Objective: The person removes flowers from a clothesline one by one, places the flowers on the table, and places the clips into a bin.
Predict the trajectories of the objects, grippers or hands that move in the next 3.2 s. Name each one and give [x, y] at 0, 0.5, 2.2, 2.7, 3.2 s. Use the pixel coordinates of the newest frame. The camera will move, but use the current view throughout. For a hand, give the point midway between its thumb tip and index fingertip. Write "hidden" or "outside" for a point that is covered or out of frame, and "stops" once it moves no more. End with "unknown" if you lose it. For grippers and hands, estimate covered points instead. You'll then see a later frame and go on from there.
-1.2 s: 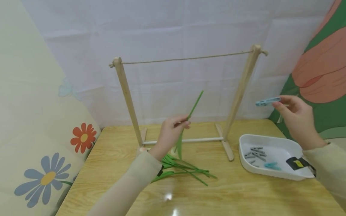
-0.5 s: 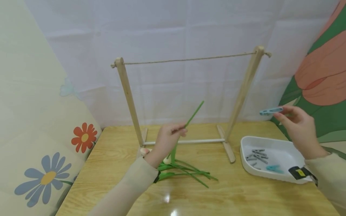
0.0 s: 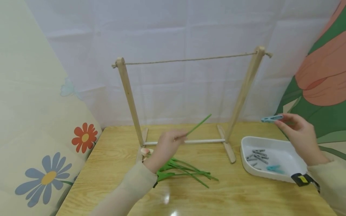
artificial tulip with green stem: [179, 138] [178, 144] [175, 155] [171, 160] hidden
light blue clothespin: [272, 119] [269, 126] [259, 162] [262, 164] [266, 167]
left hand: [190, 137] [189, 142] [183, 155] [183, 163] unknown
right hand: [281, 120] [279, 127] [265, 162] [269, 168] unknown

